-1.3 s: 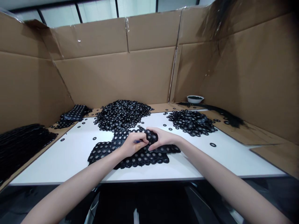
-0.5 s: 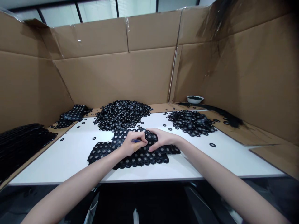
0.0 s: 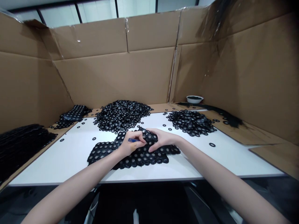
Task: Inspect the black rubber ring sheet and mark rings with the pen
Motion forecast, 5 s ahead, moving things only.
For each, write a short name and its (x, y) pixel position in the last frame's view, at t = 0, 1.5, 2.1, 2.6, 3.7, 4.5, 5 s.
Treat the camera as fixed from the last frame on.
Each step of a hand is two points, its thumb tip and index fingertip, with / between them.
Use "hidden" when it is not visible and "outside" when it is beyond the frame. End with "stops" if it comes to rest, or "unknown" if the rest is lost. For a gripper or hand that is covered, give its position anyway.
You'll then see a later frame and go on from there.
blue pen: (134, 141) (137, 144) (135, 140) (131, 134) (138, 136) (139, 138) (139, 139)
left hand: (145, 143)/(142, 144) (148, 148)/(146, 152) (147, 147)/(145, 147) (143, 137)/(141, 138) (145, 136)/(145, 136) (144, 138)/(145, 140) (144, 139)/(145, 141)
right hand: (151, 152)/(140, 134) (151, 153)/(142, 133) (152, 152)/(143, 135) (149, 135)/(148, 135) (148, 134)/(149, 134) (151, 135)/(150, 134) (151, 135)/(150, 135)

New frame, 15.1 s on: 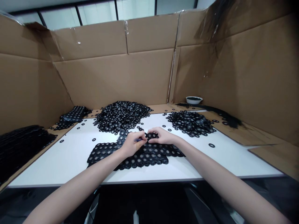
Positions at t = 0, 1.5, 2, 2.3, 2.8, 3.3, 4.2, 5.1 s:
right hand: (149, 142)/(147, 138) (149, 142)/(147, 139) (150, 142)/(147, 138) (150, 142)/(147, 138) (150, 141)/(147, 138) (151, 140)/(148, 138) (150, 140)/(150, 138) (151, 147)/(146, 134)

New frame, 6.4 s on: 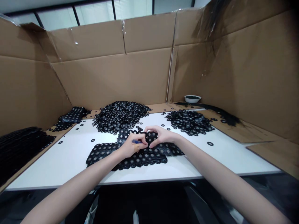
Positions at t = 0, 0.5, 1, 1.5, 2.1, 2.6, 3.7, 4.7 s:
right hand: (151, 149)/(146, 136) (151, 150)/(144, 135) (151, 152)/(141, 131) (151, 151)/(142, 134) stops

